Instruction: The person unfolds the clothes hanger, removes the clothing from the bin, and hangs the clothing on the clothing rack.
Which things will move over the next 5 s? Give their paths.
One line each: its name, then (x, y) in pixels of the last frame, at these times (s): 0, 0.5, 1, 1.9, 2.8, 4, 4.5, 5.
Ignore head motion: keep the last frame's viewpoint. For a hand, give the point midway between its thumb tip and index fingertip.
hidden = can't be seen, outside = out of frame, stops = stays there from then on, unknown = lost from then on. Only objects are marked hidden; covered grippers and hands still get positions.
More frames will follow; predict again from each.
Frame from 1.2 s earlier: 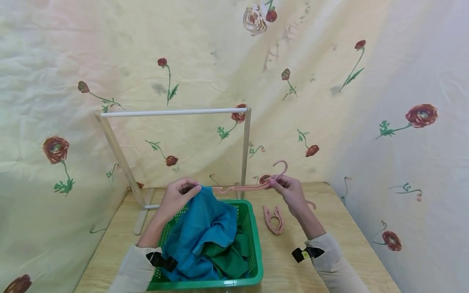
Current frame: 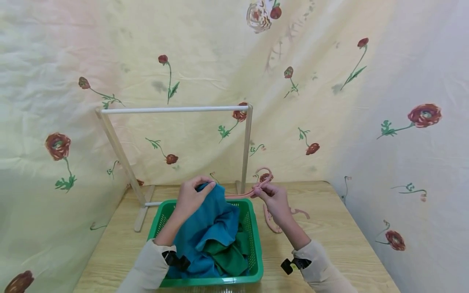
teal blue T-shirt: (204, 226) (202, 230) (203, 231) (206, 229) (203, 217) (203, 225) (197, 223) (192, 224)
pink hanger with hook: (258, 188) (262, 187) (262, 187) (243, 187) (233, 168) (225, 175) (208, 171) (203, 171)
left hand: (223, 184) (223, 192) (229, 193) (244, 190) (234, 174) (230, 179) (214, 173) (209, 174)
right hand: (261, 189) (267, 186) (266, 186) (248, 188) (240, 168) (238, 174) (243, 195) (242, 210)

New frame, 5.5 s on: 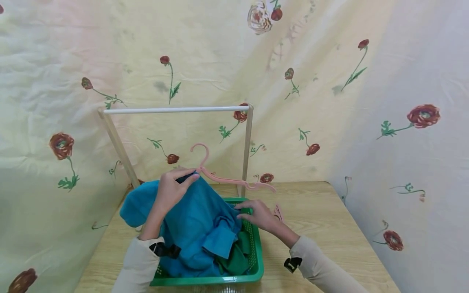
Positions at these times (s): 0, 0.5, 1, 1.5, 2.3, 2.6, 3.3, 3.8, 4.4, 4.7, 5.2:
teal blue T-shirt: (192, 223) (193, 223) (193, 222) (196, 218) (203, 217) (204, 216) (207, 218) (209, 219) (206, 215) (209, 216) (210, 216)
pink hanger with hook: (200, 169) (197, 169) (190, 168) (184, 165) (181, 165) (185, 164) (197, 166) (200, 163) (205, 155) (206, 159) (206, 161)
left hand: (206, 173) (203, 172) (196, 171) (189, 168) (185, 168) (188, 168) (201, 170) (205, 167) (209, 158) (210, 162) (208, 165)
right hand: (243, 214) (248, 215) (256, 204) (263, 195) (269, 180) (267, 176) (260, 170) (249, 168) (229, 159) (235, 168) (253, 174)

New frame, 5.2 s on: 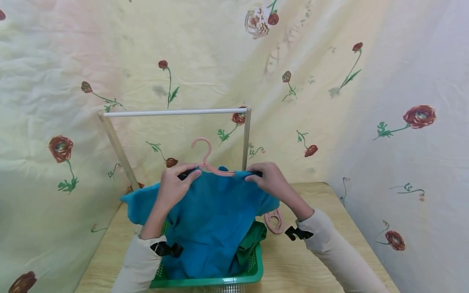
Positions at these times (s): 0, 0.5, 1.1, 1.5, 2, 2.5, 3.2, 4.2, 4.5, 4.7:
teal blue T-shirt: (210, 220) (208, 223) (209, 224) (211, 226) (213, 225) (215, 229) (215, 229) (210, 203) (209, 184) hidden
pink hanger with hook: (204, 164) (212, 160) (213, 162) (217, 165) (220, 166) (220, 169) (220, 171) (216, 115) (218, 79) hidden
left hand: (207, 168) (192, 173) (187, 178) (191, 181) (194, 181) (165, 160) (113, 147) (121, 152) (124, 151) unknown
right hand: (252, 176) (261, 173) (262, 174) (262, 177) (264, 179) (265, 181) (265, 181) (268, 133) (272, 107) unknown

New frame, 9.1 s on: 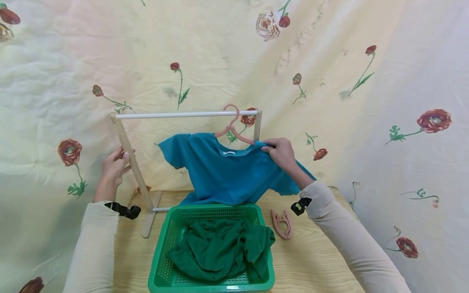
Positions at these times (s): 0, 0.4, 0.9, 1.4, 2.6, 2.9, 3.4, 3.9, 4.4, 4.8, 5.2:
right hand: (269, 144) (264, 145) (263, 148) (262, 150) (262, 151) (263, 151) (269, 150) (282, 150) (298, 160) (307, 176) (307, 197)

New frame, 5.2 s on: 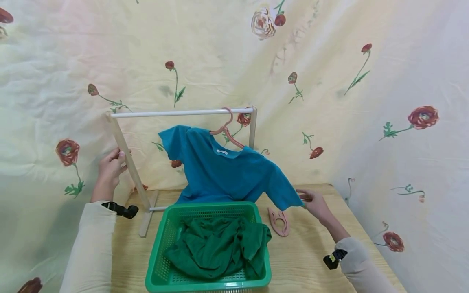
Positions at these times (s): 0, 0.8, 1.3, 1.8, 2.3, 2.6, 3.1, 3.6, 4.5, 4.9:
right hand: (304, 196) (292, 216) (291, 220) (290, 221) (290, 221) (289, 221) (290, 221) (293, 227) (290, 228) (282, 221)

